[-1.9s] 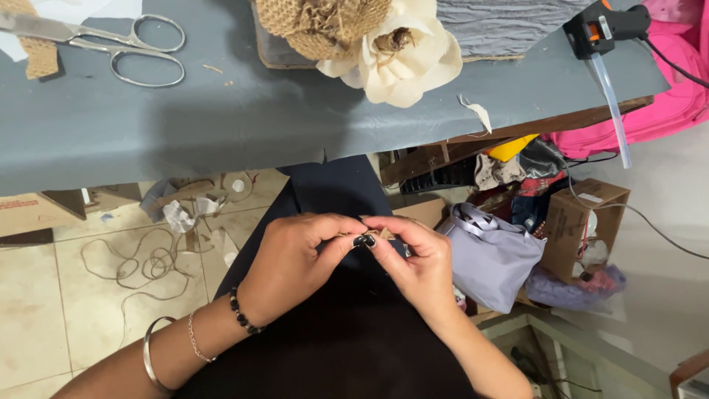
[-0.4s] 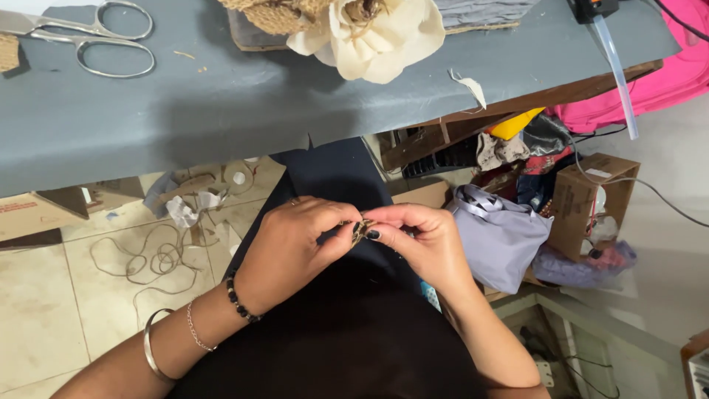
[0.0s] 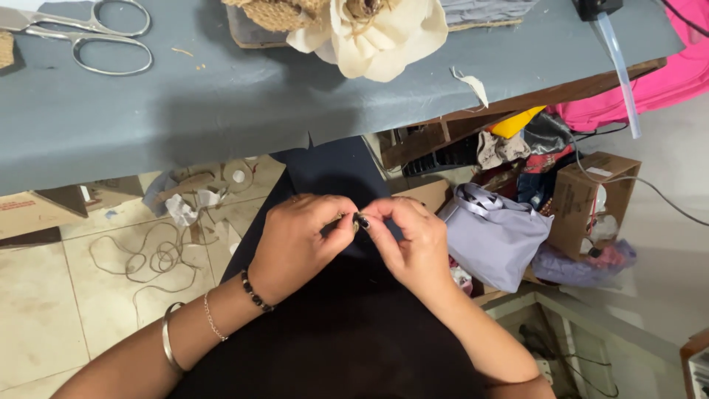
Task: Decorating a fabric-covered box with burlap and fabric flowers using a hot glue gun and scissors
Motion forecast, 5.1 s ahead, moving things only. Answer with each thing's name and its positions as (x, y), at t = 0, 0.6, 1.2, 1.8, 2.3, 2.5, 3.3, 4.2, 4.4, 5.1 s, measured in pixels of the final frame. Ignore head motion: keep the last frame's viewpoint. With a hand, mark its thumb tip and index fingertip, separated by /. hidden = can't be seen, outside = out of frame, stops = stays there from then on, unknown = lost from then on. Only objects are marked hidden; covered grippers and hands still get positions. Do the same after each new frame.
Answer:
small frayed burlap strip: (358, 221) (353, 218) (351, 229) (352, 228) (363, 218) (359, 220) (365, 220) (367, 221) (378, 211) (397, 175)
left hand: (353, 217)/(357, 212) (336, 213)/(347, 196) (340, 217)/(351, 203) (343, 213)/(349, 205) (341, 211)/(349, 200) (345, 218)/(353, 193) (355, 209)/(360, 196) (366, 210)/(371, 201) (373, 196)/(379, 187) (391, 172)/(393, 162)
right hand: (363, 219)/(366, 213) (371, 220)/(371, 200) (358, 223)/(359, 212) (357, 219)/(358, 214) (379, 218)/(370, 199) (373, 221)/(369, 203) (373, 211)/(369, 200) (378, 203)/(375, 198) (390, 189)/(386, 186) (386, 189)/(396, 198)

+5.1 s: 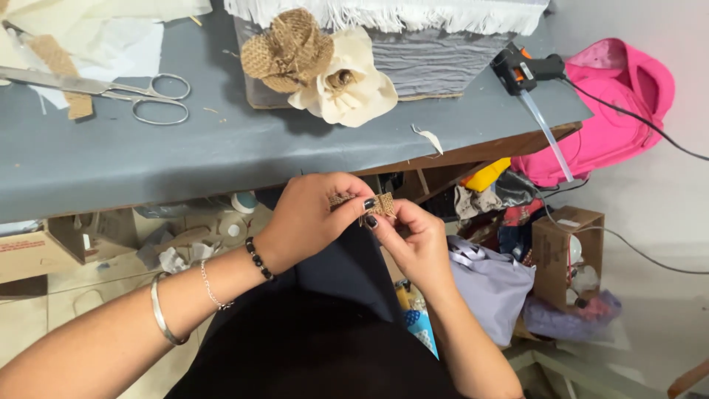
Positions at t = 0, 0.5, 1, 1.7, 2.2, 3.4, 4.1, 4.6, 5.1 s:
small frayed burlap strip: (377, 206) (378, 221) (371, 221) (362, 234) (358, 238) (370, 230) (368, 235) (369, 242) (342, 236)
left hand: (370, 202)/(372, 194) (375, 215)/(375, 215) (365, 213)/(363, 217) (358, 218)/(348, 233) (353, 219)/(345, 234) (367, 210)/(373, 212) (364, 215)/(373, 219) (370, 225)/(378, 223) (330, 228)/(333, 221)
right hand: (368, 219)/(377, 227) (376, 231)/(387, 242) (366, 234)/(377, 239) (372, 237)/(375, 233) (392, 240)/(390, 238) (355, 241)/(359, 243) (353, 248)/(359, 241) (357, 253)/(353, 225) (376, 256)/(374, 209)

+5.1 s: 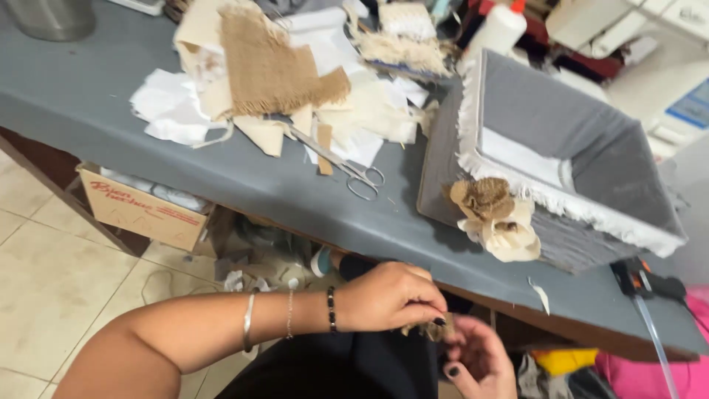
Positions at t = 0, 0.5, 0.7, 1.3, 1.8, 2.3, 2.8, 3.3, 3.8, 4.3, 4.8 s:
small frayed burlap strip: (433, 329) (441, 311) (446, 297) (461, 242) (460, 235) (575, 334) (625, 298) (632, 290) (629, 284) stops
black hot glue gun: (639, 280) (639, 280) (639, 280) (639, 280) (639, 280) (639, 280) outside (703, 343) (688, 340) (690, 341) (689, 347)
left hand: (441, 315)/(443, 311) (442, 330)/(448, 302) (435, 312)/(441, 271) (443, 228)/(443, 221) (442, 224)/(443, 216) (545, 320)/(561, 321) (608, 306)/(609, 303) (609, 311)/(618, 301) (610, 303)/(614, 299) stops
right hand: (449, 365)/(460, 321) (435, 322)/(453, 294) (459, 313)/(482, 291) (481, 260)/(492, 253) (486, 247)/(504, 245) (672, 305)/(668, 252) (706, 327)/outside (677, 354)/(673, 355) (680, 359)/(658, 357) (684, 362)/(668, 357) (684, 368)/(658, 367)

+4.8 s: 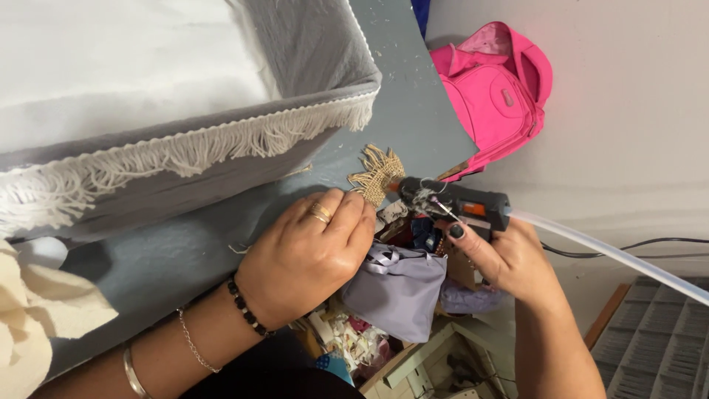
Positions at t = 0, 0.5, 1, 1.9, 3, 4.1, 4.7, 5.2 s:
small frayed burlap strip: (377, 175) (379, 177) (382, 177) (377, 181) (376, 205) outside hidden hidden
black hot glue gun: (456, 204) (449, 217) (446, 219) (458, 230) (396, 82) (431, 76) stops
gray fabric-covered box with flowers: (177, 120) (177, 120) (177, 120) (177, 120) (177, 120) outside outside outside
left hand: (360, 219)/(364, 208) (363, 218)/(361, 213) (366, 217)/(368, 207) (345, 227)/(351, 233) (363, 234)/(346, 248) outside unknown
right hand: (457, 229)/(440, 225) (449, 243)/(434, 223) (448, 246)/(434, 238) (465, 258)/(463, 231) (441, 128)/(424, 63) unknown

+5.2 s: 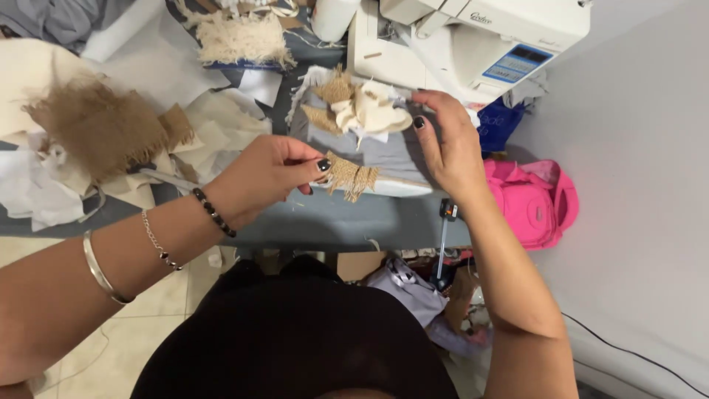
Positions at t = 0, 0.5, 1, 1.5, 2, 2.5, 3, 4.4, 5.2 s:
small frayed burlap strip: (349, 176) (355, 172) (349, 169) (351, 163) (353, 161) (351, 157) (356, 157) (349, 155) (347, 158)
gray fabric-covered box with flowers: (371, 139) (381, 149) stops
left hand: (321, 168)/(326, 163) (326, 164)/(330, 166) (327, 160)/(328, 161) (322, 153)/(326, 155) (321, 147)/(325, 147) (327, 142)/(316, 140) (332, 156)/(339, 150) (346, 178)/(339, 148) (341, 183)/(342, 147)
right hand: (421, 119)/(415, 95) (401, 175)/(407, 167) (380, 168)/(383, 164) (383, 159)/(388, 164) (384, 154)/(391, 165) (383, 152)/(392, 164) (383, 155)/(391, 165) (357, 159)/(356, 152) (358, 160)/(357, 151)

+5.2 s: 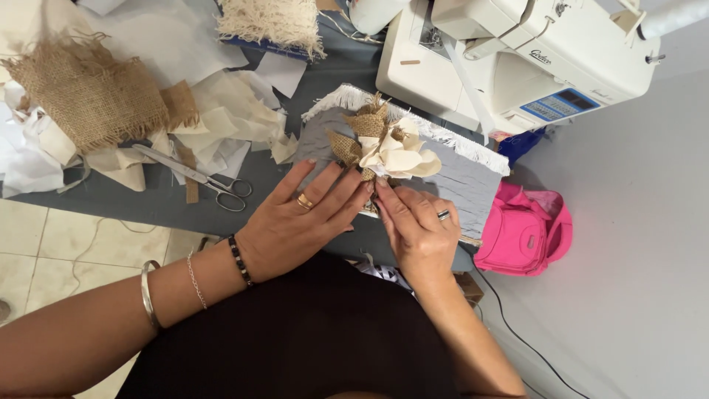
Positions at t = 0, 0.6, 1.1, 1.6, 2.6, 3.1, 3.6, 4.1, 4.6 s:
small frayed burlap strip: (370, 194) (369, 184) (385, 187) (386, 187) (381, 178) (362, 172) (374, 179) (373, 178) (368, 175)
left hand: (357, 217)/(368, 185) (357, 228)/(372, 183) (381, 229)/(392, 203) (375, 231)/(388, 203) (371, 221)/(386, 203) (363, 244)/(389, 206) stops
right hand: (381, 197)/(382, 188) (380, 193)/(376, 184) (399, 201)/(398, 193) (401, 193)/(395, 180) (411, 202)/(419, 192) (424, 198)/(423, 195) (407, 182)/(433, 189) (401, 190)/(419, 192) (404, 195)/(426, 184)

